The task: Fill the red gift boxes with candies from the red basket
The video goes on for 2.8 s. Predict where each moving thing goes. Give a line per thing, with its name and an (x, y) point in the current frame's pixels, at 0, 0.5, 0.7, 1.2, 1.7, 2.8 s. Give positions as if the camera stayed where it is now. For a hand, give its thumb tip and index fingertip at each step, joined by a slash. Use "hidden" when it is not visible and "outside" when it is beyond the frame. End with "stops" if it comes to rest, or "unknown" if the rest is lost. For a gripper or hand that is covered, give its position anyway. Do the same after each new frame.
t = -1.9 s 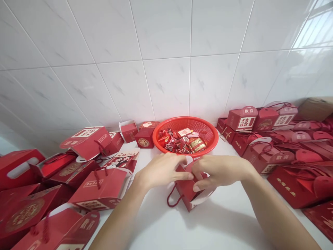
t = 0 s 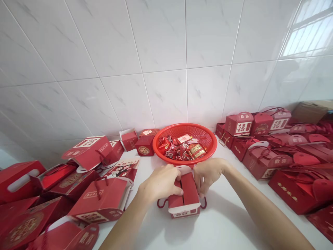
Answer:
red gift box with cord handles: (184, 197) (184, 195) (183, 197) (181, 194) (195, 190) (202, 189)
left hand: (181, 192)/(180, 186) (181, 191)/(181, 185) (181, 192)/(181, 186) (178, 192)/(177, 187) (182, 183)/(184, 175) (184, 171)/(180, 177)

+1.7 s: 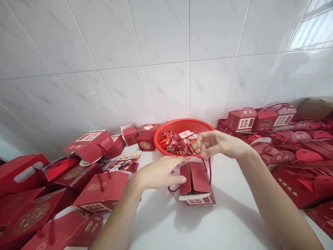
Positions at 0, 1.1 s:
left hand: (183, 177)/(185, 170) (185, 165)/(181, 172)
right hand: (203, 157)/(200, 149) (201, 179)/(193, 171)

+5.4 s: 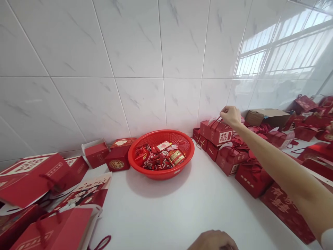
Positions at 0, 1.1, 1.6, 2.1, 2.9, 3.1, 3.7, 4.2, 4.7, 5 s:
red gift box with cord handles: (216, 132) (223, 135) stops
red gift box with rounded flaps and gold emblem: (119, 158) (119, 158) (120, 159) (121, 160) (164, 169) (169, 179) (179, 199) (178, 203) (177, 203) (175, 200)
left hand: outside outside (140, 151)/(145, 149) (129, 155)/(115, 149) (142, 155)/(155, 162) (150, 160)/(158, 168) (178, 187)/(169, 207) (175, 234)/(182, 179) (177, 228)/(173, 192) (167, 212)/(165, 194)
right hand: (222, 116)/(219, 115) (168, 166)/(166, 170) outside outside (178, 167)/(183, 151) (189, 154)/(191, 168) (174, 168)/(189, 177) (172, 167)/(185, 174) (180, 173)/(173, 178) (178, 177)/(171, 182)

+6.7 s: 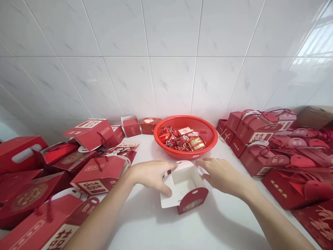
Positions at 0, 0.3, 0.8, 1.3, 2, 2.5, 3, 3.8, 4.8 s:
red gift box with rounded flaps and gold emblem: (187, 189) (186, 185) (189, 179) stops
bunch of red and maroon wrapped candies: hidden hidden hidden hidden hidden hidden (193, 131) (200, 125) (199, 128)
left hand: (170, 195)/(178, 173) (172, 188)/(174, 170) (187, 151)/(190, 146) (187, 148)/(190, 143) (190, 150)/(193, 139) (191, 144)/(192, 143) (195, 126)/(196, 127) (190, 154)/(191, 147) (197, 132)/(194, 136)
right hand: (207, 174)/(196, 170) (204, 162)/(201, 163) (196, 129)/(194, 130) (195, 129)/(195, 128) (196, 126)/(196, 127) (196, 127)/(196, 127) (189, 133)/(192, 129) (196, 126)/(197, 129) (194, 129)/(199, 129)

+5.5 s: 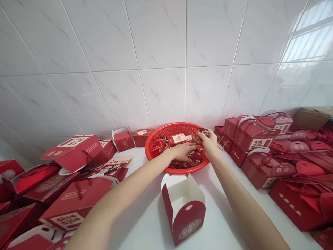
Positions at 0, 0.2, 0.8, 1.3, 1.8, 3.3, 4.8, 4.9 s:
left hand: (191, 162)/(202, 151) (195, 163)/(203, 162) (184, 142)/(188, 137) (189, 134)/(188, 128) (190, 167)/(199, 163) (184, 166)/(187, 162) (178, 153)/(174, 153) (175, 164)/(171, 160)

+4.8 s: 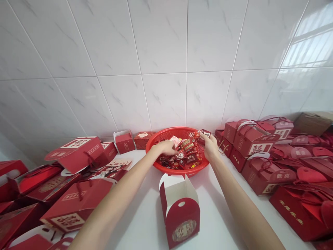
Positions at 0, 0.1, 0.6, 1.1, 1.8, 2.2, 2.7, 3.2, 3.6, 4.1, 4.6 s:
bunch of red and maroon wrapped candies: (200, 135) (200, 135) (200, 134) (200, 135) (199, 135) (199, 136) (198, 137) (198, 136) (193, 133) (178, 145) (184, 143)
handful of red wrapped candies: hidden hidden hidden hidden hidden hidden hidden (177, 153) (169, 160) (164, 153) (169, 153)
left hand: (178, 156)/(174, 156) (175, 167)/(171, 162) (184, 152)/(186, 149) (181, 141)/(185, 146) (178, 163)/(188, 160) (180, 170)/(184, 167) (178, 172)/(190, 168) (185, 160)/(180, 156) (182, 172)/(176, 159) (177, 169)/(168, 147) (178, 172)/(171, 146)
right hand: (198, 131)/(199, 133) (197, 131)/(199, 133) (198, 132)/(199, 133) (197, 132)/(198, 133) (196, 133)/(197, 134) (196, 133)/(197, 134) (195, 133)/(196, 134) (195, 133)/(196, 134) (191, 130)/(192, 131) (173, 144)/(170, 141) (179, 139)/(178, 137)

